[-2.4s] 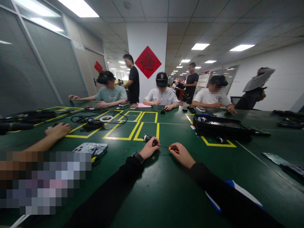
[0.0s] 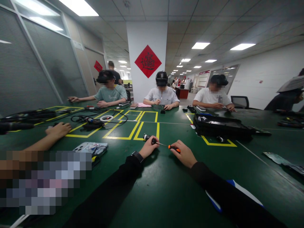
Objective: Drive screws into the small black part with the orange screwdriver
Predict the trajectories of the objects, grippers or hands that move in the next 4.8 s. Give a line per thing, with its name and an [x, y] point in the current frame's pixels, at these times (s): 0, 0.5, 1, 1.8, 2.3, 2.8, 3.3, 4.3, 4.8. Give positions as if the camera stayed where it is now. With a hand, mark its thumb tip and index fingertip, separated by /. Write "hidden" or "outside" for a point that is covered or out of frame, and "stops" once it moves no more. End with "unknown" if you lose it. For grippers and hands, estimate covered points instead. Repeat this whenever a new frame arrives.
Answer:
oblong black plastic part: [154, 141] [154, 142] [155, 143] [155, 142] [155, 142] [152, 141] [156, 147] [168, 142] [212, 142]
left hand: [158, 146]/[159, 141] [158, 146]/[159, 142] [159, 145]/[160, 143] [159, 145]/[159, 142] [158, 145]/[159, 142] [159, 143]/[157, 141] [160, 151]/[160, 149] [165, 138]/[168, 136] [156, 148]/[154, 147]
right hand: [173, 149]/[172, 148] [174, 150]/[173, 147] [172, 151]/[172, 150] [173, 150]/[171, 148] [174, 149]/[172, 147] [175, 149]/[173, 148] [174, 151]/[175, 151] [168, 148]/[168, 138] [210, 145]/[211, 140]

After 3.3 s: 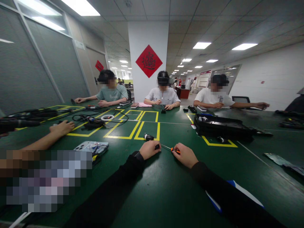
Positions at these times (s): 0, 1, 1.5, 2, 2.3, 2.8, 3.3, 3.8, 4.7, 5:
oblong black plastic part: [157, 147] [169, 142] [213, 142] [242, 152] [242, 149] [241, 147] stops
small black part with silver ring: [149, 137] [149, 137] [149, 137] [149, 137] [149, 137] [148, 137] [150, 138] [153, 138] [154, 138] [156, 139]
left hand: [161, 151]/[160, 149] [165, 138]/[169, 136] [156, 148]/[155, 146] [165, 153]/[163, 150] [164, 150]/[163, 148] [151, 142]/[148, 131] [153, 141]/[153, 137] [159, 141]/[155, 137] [159, 140]/[158, 138] [160, 142]/[160, 137]
right hand: [174, 151]/[176, 151] [168, 148]/[168, 138] [211, 145]/[212, 140] [241, 153]/[245, 148] [239, 151]/[243, 146] [239, 150]/[243, 145] [242, 146]/[251, 142] [180, 154]/[180, 149] [173, 152]/[171, 151] [173, 154]/[171, 151]

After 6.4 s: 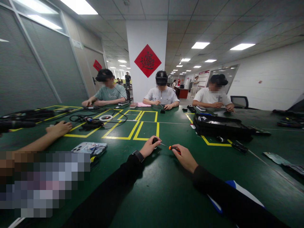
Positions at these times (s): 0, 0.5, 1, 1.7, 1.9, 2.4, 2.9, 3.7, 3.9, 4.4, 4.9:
orange and black screwdriver: [171, 148] [170, 148] [171, 148] [171, 148] [171, 148] [170, 149] [171, 148] [165, 152] stops
right hand: [174, 151]/[172, 148] [172, 151]/[170, 149] [173, 152]/[172, 148] [174, 150]/[171, 149] [173, 152]/[171, 148] [173, 152]/[172, 149] [174, 151]/[171, 148] [165, 150]/[162, 149] [160, 153]/[160, 151] [202, 142]/[201, 142] [237, 145]/[235, 142]

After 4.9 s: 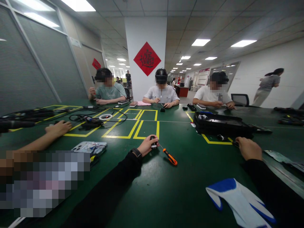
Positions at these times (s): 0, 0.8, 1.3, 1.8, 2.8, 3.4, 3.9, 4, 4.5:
orange and black screwdriver: [166, 152] [166, 152] [166, 152] [166, 152] [171, 149] [169, 147] stops
right hand: [237, 143]/[236, 141] [238, 146]/[238, 141] [238, 146]/[238, 141] [235, 146]/[239, 139] [173, 150]/[172, 153] [171, 148]/[169, 149] [173, 148]/[170, 148] stops

